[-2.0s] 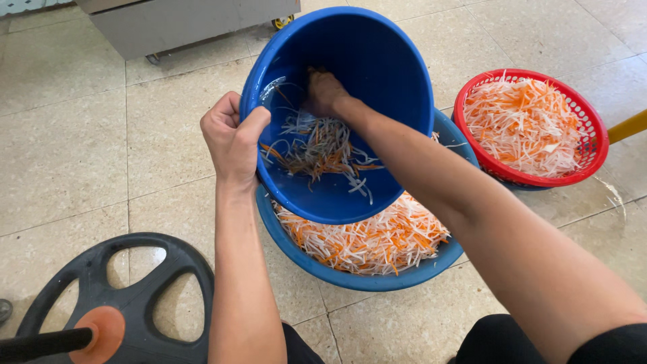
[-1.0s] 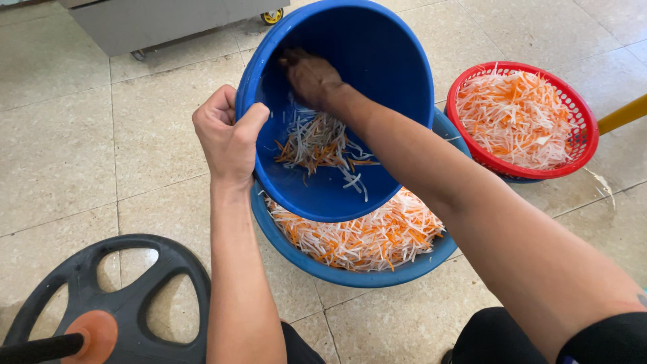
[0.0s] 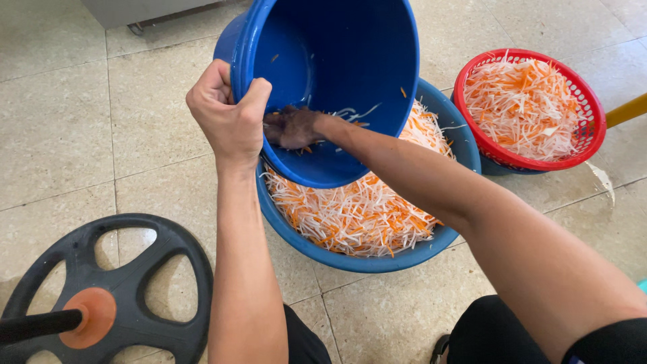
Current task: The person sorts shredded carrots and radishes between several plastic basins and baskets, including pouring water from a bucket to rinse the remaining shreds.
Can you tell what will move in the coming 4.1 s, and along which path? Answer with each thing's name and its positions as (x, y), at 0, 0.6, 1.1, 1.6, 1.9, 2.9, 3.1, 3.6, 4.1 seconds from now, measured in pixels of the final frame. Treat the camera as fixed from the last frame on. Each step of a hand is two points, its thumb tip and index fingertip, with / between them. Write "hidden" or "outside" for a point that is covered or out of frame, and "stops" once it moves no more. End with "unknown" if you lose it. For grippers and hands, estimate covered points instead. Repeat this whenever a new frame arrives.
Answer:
blue plastic bucket: (321, 79) (284, 77) (280, 77) (247, 71) (248, 72) (298, 75) (312, 84) (323, 82) (323, 89)
small clump of carrot and radish shreds: (298, 136) (291, 137) (292, 134) (311, 142) hidden hidden hidden hidden hidden
left hand: (258, 78)/(241, 99) (226, 73)/(213, 97) (233, 78)/(219, 102) (219, 78)/(210, 104) (215, 81)/(205, 104) (226, 83)/(214, 103) (237, 85)/(224, 101) (246, 81)/(229, 101) (253, 85)/(237, 106)
right hand: (264, 139)/(256, 125) (269, 151)/(267, 133) (260, 144)/(260, 128) (320, 160)/(303, 143) (380, 139)/(367, 139) (308, 89)/(300, 77) (284, 58)/(281, 61) (270, 107)/(257, 101) (315, 79)/(318, 67)

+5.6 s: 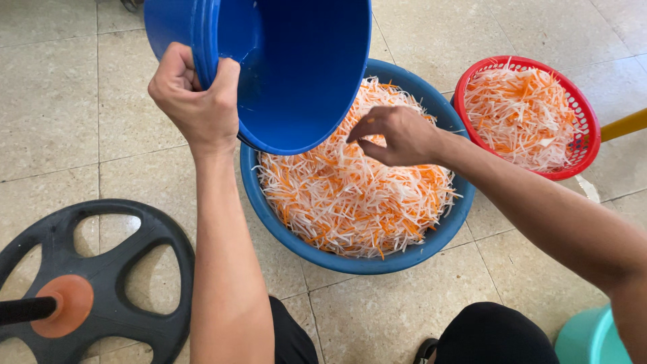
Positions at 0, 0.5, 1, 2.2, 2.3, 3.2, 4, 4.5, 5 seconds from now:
blue plastic bucket: (265, 56) (313, 53) (309, 58) (531, 84) (623, 119) outside outside outside outside
left hand: (222, 56)/(207, 81) (240, 61)/(226, 84) (247, 59)/(234, 81) (424, 81)/(411, 99) (493, 122)/(471, 134) (619, 277)/(590, 267) (600, 262)/(578, 256) (612, 264)/(588, 258) (609, 260)/(585, 255)
right hand: (364, 147)/(349, 144) (273, 90)/(262, 82) (326, 145)/(316, 136) outside outside outside outside outside outside

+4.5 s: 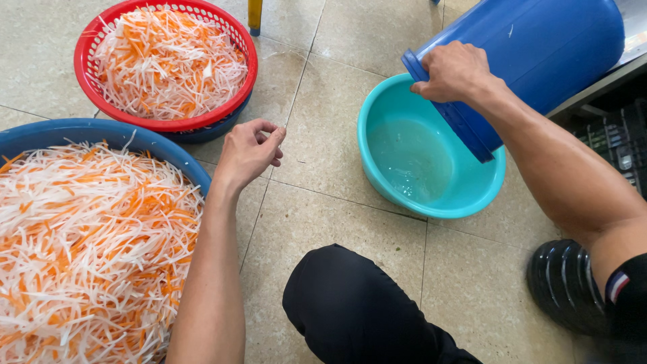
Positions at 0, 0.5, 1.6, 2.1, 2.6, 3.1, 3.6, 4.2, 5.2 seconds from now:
blue plastic bucket: (518, 69) (509, 73) (437, 51) (345, 28) (348, 34) stops
red plastic colander basket: (166, 65) (166, 65) (166, 65) (166, 65) (166, 65) (163, 65) (203, 84) (254, 125) (260, 127)
small dark blue basin: (207, 133) (207, 133) (207, 133) (207, 133) (207, 133) (191, 131) (228, 151) hidden hidden
left hand: (284, 130)/(279, 135) (280, 129)/(276, 135) (248, 144)/(247, 148) (216, 143)/(214, 141) (192, 133)/(196, 134) (184, 137)/(187, 144) (185, 140)/(196, 150) (201, 152)/(194, 163) (269, 140)/(224, 88)
right hand: (415, 91)/(433, 81) (420, 88)/(436, 81) outside (365, 40)/(365, 44) (285, 72)/(286, 79) (216, 103)/(219, 99) (264, 120)/(261, 113) (308, 171)/(304, 170) (269, 123)/(250, 90)

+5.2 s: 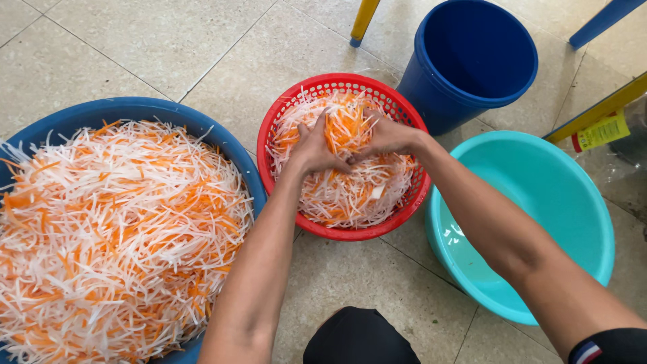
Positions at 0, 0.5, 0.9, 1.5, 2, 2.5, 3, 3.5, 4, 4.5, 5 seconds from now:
bunch of shredded carrot and radish: (346, 131) (367, 107) (367, 93) (140, 144) (26, 234) (5, 223) hidden hidden hidden hidden hidden
left hand: (348, 176)/(320, 108) (361, 144)/(336, 85) (368, 137)/(331, 66) (168, 192)/(87, 127) (59, 275)/outside (52, 268)/outside (23, 228)/outside (32, 220)/(3, 195) (29, 226)/(17, 207) (67, 306)/(65, 289) (71, 347)/(65, 323)
right hand: (355, 162)/(346, 119) (366, 139)/(359, 117) (369, 130)/(361, 107) (170, 180)/(156, 159) (79, 242)/(28, 194) (50, 260)/(4, 234) (23, 201)/outside (39, 211)/(16, 182) (70, 186)/(48, 160) (74, 310)/(67, 285) (139, 299)/(119, 276)

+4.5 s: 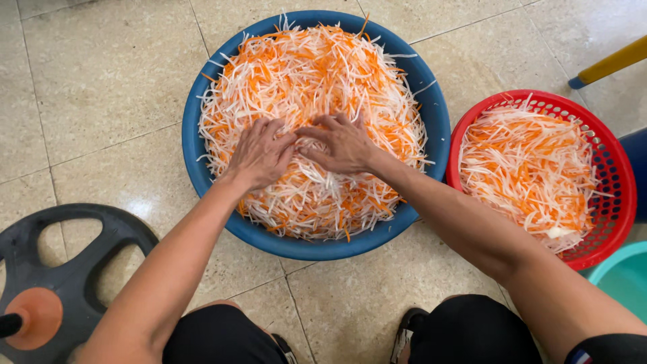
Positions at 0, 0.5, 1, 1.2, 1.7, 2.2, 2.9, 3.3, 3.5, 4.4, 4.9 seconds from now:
bunch of shredded carrot and radish: hidden hidden hidden hidden hidden (532, 204) (551, 202) (602, 190) (630, 186) (329, 113) (291, 97)
left hand: (293, 148)/(294, 136) (274, 179)/(280, 159) (279, 152)/(281, 140) (310, 118)/(306, 122) (520, 156)/(510, 141) (505, 233)/(518, 151) (531, 215)/(534, 150) (579, 212)/(586, 139) (602, 215)/(618, 142) (309, 130)/(308, 93) (259, 114)/(245, 96)
right hand: (303, 154)/(300, 134) (341, 177)/(334, 151) (341, 172)/(327, 152) (365, 145)/(355, 133) (610, 153)/(619, 146) (548, 202)/(594, 191) (570, 190)/(584, 171) (617, 183)/(635, 165) (640, 180)/outside (353, 110)/(348, 73) (323, 75)/(327, 48)

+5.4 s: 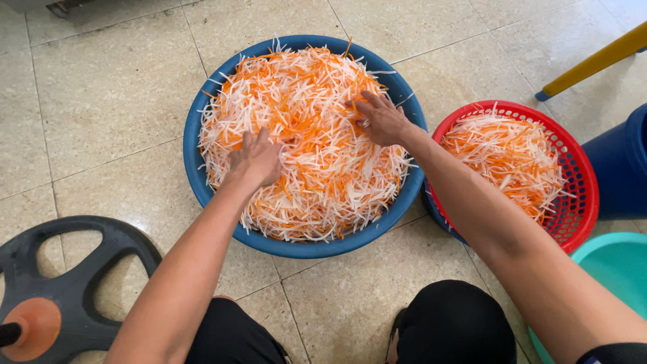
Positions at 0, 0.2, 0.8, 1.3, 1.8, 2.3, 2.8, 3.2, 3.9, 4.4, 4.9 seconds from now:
bunch of shredded carrot and radish: hidden hidden hidden hidden (514, 164) (519, 168) (515, 165) (531, 171) (611, 153) (512, 87) (309, 105)
left hand: (276, 164)/(287, 147) (263, 189)/(282, 164) (285, 213)/(309, 189) (417, 128)/(416, 116) (497, 187)/(498, 126) (485, 193)/(485, 123) (485, 192)/(491, 130) (499, 198)/(510, 148) (567, 187)/(587, 115) (470, 136)/(482, 52) (292, 130)/(274, 87)
right hand: (358, 130)/(347, 104) (377, 126)/(371, 101) (366, 127)/(360, 100) (465, 101)/(455, 90) (528, 140)/(531, 134) (554, 158)/(559, 137) (535, 178)/(531, 153) (536, 190)/(529, 169) (617, 176)/(604, 146) (518, 120)/(507, 90) (336, 110)/(322, 88)

